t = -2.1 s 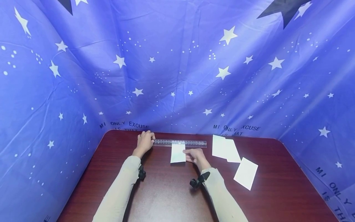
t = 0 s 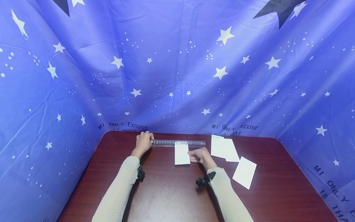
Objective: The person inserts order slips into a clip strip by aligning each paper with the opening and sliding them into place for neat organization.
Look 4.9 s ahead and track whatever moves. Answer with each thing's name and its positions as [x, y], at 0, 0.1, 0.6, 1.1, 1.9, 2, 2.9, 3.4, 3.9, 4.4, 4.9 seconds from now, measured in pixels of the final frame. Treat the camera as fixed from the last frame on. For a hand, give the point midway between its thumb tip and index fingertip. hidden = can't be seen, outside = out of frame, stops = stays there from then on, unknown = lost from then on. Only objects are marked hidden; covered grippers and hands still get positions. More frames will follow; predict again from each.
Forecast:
white paper order slip: [182, 154] [182, 154] [182, 154] [183, 153] [184, 153] [185, 153] [185, 154] [186, 153] [187, 155] stops

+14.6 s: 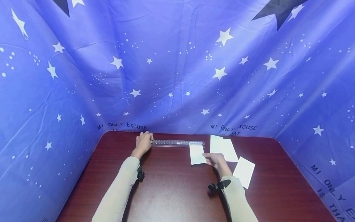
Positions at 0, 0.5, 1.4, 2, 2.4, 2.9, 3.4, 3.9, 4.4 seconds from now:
right hand: [209, 156] [209, 156] [210, 156] [209, 156] [210, 156] [211, 157] [212, 156] [239, 155] [251, 160]

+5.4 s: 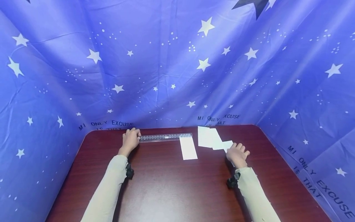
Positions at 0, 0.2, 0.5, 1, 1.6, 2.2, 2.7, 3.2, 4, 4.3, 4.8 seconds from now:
white paper order slip: [232, 152] [232, 152] [232, 151] [233, 151] [233, 152] [232, 151] [224, 146] [210, 144] [178, 149] [167, 153] [153, 157]
right hand: [238, 148] [238, 148] [239, 147] [239, 146] [241, 148] [241, 151] [234, 148] [219, 146] [188, 150] [177, 153] [164, 154]

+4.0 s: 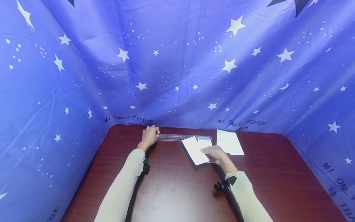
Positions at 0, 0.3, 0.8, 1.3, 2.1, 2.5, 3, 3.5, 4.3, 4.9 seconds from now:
white paper order slip: [195, 150] [184, 154] [170, 155] [162, 153] [156, 148] stops
right hand: [205, 153] [194, 154] [181, 154] [172, 153] [168, 148] stops

